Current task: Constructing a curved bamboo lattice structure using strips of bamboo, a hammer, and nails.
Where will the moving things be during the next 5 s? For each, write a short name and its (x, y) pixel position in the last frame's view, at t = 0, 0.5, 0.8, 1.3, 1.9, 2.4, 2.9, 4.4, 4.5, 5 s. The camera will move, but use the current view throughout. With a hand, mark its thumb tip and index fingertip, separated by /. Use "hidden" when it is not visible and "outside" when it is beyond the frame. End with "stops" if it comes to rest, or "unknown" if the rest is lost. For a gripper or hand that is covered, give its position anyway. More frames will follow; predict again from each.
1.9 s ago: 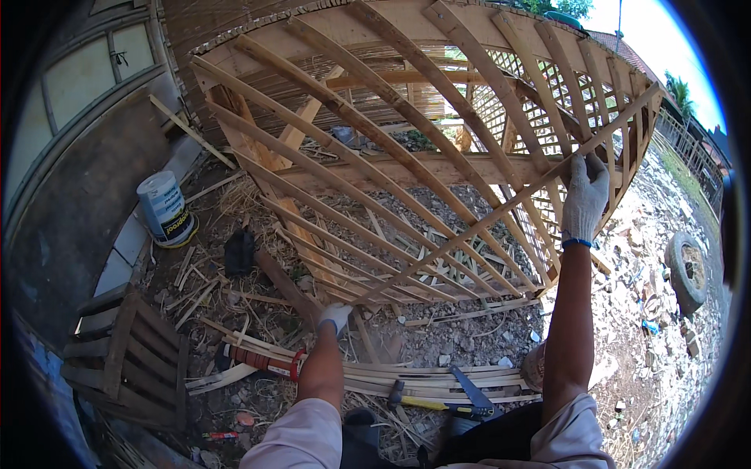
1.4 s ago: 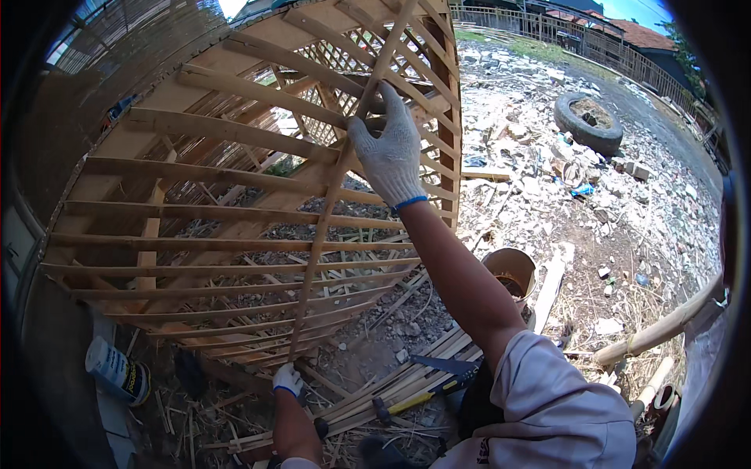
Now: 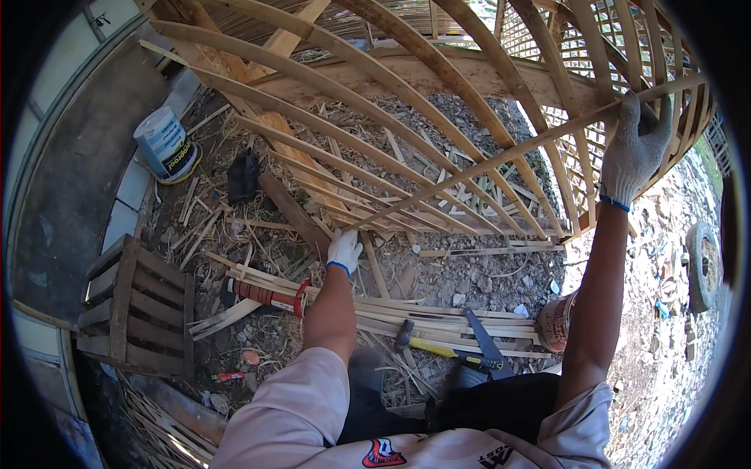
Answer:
long thin bamboo strip: (516, 151) (519, 154) (525, 154) (496, 161) (475, 148) (552, 136) (494, 158) (489, 164) (494, 160) (534, 146)
left hand: (355, 231)/(347, 225) (363, 228)/(341, 226) (367, 228)/(347, 221) (361, 224)/(354, 226) (365, 229)/(360, 230) (357, 218)/(365, 217) (359, 218)/(362, 224) (367, 213)/(369, 222) (372, 210)/(377, 217) (369, 216)/(373, 220)
right hand: (629, 95)/(660, 99) (629, 98)/(661, 100) (637, 99)/(661, 101) (631, 97)/(649, 95) (613, 90)/(626, 83) (639, 105)/(637, 95) (633, 103)/(632, 86) (646, 102)/(654, 85) (649, 97)/(654, 85) (640, 99)/(640, 91)

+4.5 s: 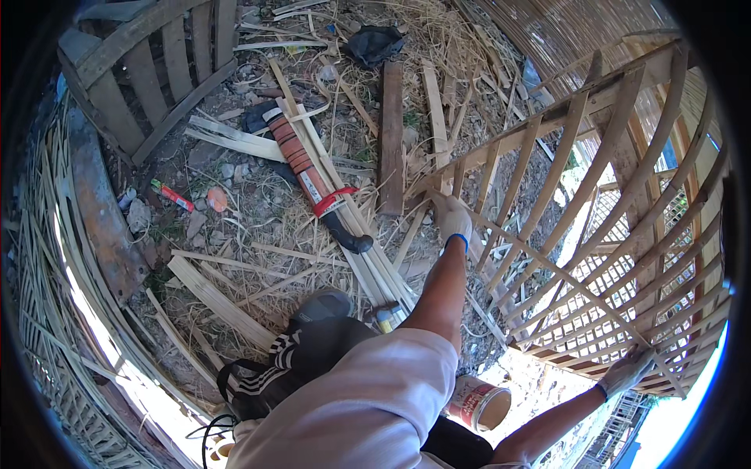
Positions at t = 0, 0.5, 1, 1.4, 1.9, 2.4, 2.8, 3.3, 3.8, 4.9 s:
long thin bamboo strip: (566, 276) (587, 295) (594, 303) (599, 283) (602, 271) (602, 272) (604, 268) (608, 266) (610, 254) (584, 271)
left hand: (450, 196)/(438, 200) (430, 190)/(422, 193) (424, 184)/(432, 193) (423, 176)/(434, 186) (426, 178)/(430, 178) (427, 178)/(434, 179) (426, 176)/(434, 182) (426, 168)/(428, 171) (422, 161)/(424, 163) (421, 175)/(421, 179)
right hand: (649, 347)/(655, 345) (650, 345)/(651, 341) (645, 349)/(647, 343) (648, 335)/(652, 332) (647, 330)/(651, 344) (648, 335)/(652, 351) (649, 334)/(654, 347) (654, 348)/(663, 366) (654, 341)/(664, 359) (633, 331)/(648, 345)

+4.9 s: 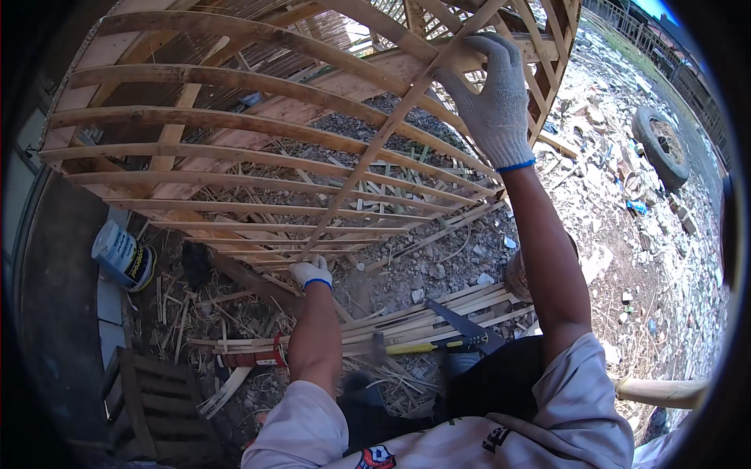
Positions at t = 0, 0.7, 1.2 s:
long thin bamboo strip: (387, 127) (399, 143) (395, 161)
left hand: (290, 265)/(300, 260) (299, 263)/(310, 262) (312, 258)/(321, 262)
right hand: (443, 72)/(471, 38) (453, 78)/(455, 55) (462, 80)/(482, 49)

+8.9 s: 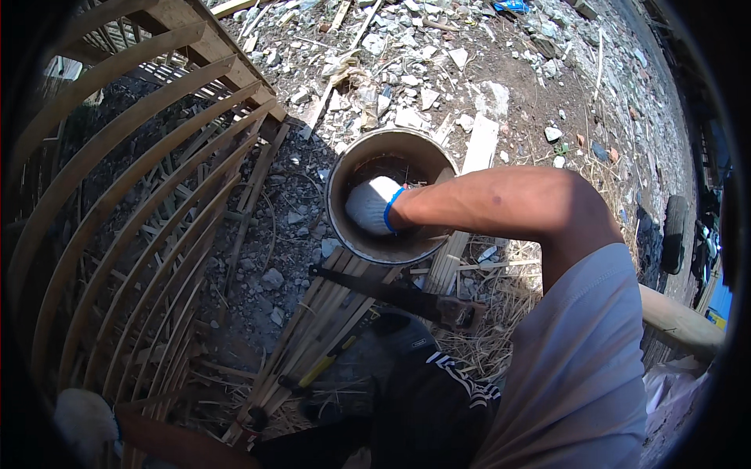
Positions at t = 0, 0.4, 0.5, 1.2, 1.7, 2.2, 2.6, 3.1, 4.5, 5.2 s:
yellow-handled hammer: (315, 373) (315, 373) (315, 373) (315, 373) (315, 373) (315, 373) (315, 373) (315, 373) (109, 344) (188, 369)
right hand: (368, 222)/(368, 216) (361, 219)/(361, 216) (378, 215)/(375, 208) (370, 204)/(379, 179) unknown

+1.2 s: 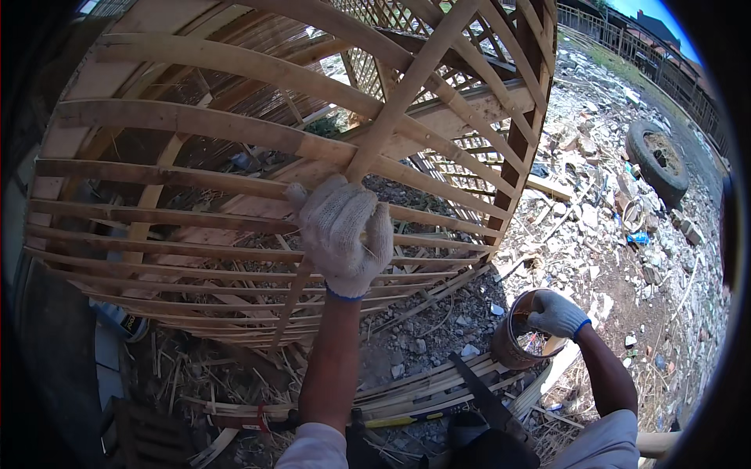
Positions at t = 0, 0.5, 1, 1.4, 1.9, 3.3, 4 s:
long thin bamboo strip: (350, 182) (358, 174) (349, 186) (348, 183) (329, 182) (352, 174) (358, 171)
yellow-handled hammer: (390, 422) (390, 422) (390, 422) (390, 422) (390, 422) (420, 266) (463, 307)
small metal nail: hidden (407, 199) (385, 204) (361, 253) hidden (359, 190) (366, 178)
left hand: (378, 208)/(368, 198) (393, 213)/(396, 195) (384, 205)/(380, 199) (366, 196)/(363, 194) (338, 177)/(325, 168) (357, 182)/(349, 174) (359, 177)/(359, 164)
right hand: (528, 320)/(534, 313) (413, 213)/(425, 200) (398, 219)/(398, 207) (433, 246)/(435, 228) (429, 425)/(425, 414) (408, 289)/(418, 268) (414, 282)/(424, 264)

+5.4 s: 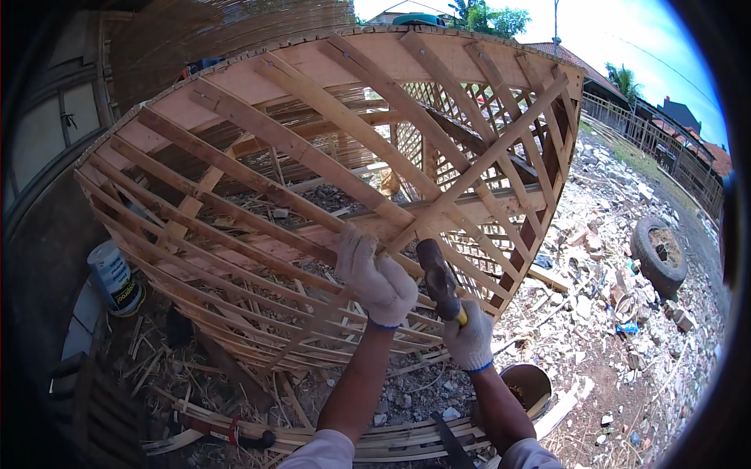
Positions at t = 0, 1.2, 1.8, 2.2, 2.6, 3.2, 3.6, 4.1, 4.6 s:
long thin bamboo strip: (391, 249) (400, 251) (399, 251) (397, 249) (391, 250) (384, 251) (376, 256) (362, 280) (362, 280)
yellow-handled hammer: (446, 291) (506, 363) (519, 321) (517, 396) (458, 274) (434, 277) (398, 423) (400, 447) (397, 441)
left hand: (380, 255)/(362, 236) (385, 255)/(372, 233) (388, 253)/(375, 231) (386, 253)/(371, 228) (379, 256)/(362, 231) (377, 258)/(361, 229) (370, 308)/(369, 278) (258, 417)/(254, 413) (276, 375)/(275, 372)
right hand: (441, 323)/(450, 315) (458, 327)/(460, 330) (477, 315)/(474, 316) (478, 338)/(476, 341) (446, 291)/(452, 302) (432, 298)/(438, 300) (403, 442)/(410, 438) (412, 465)/(419, 461) (424, 441)/(427, 437)

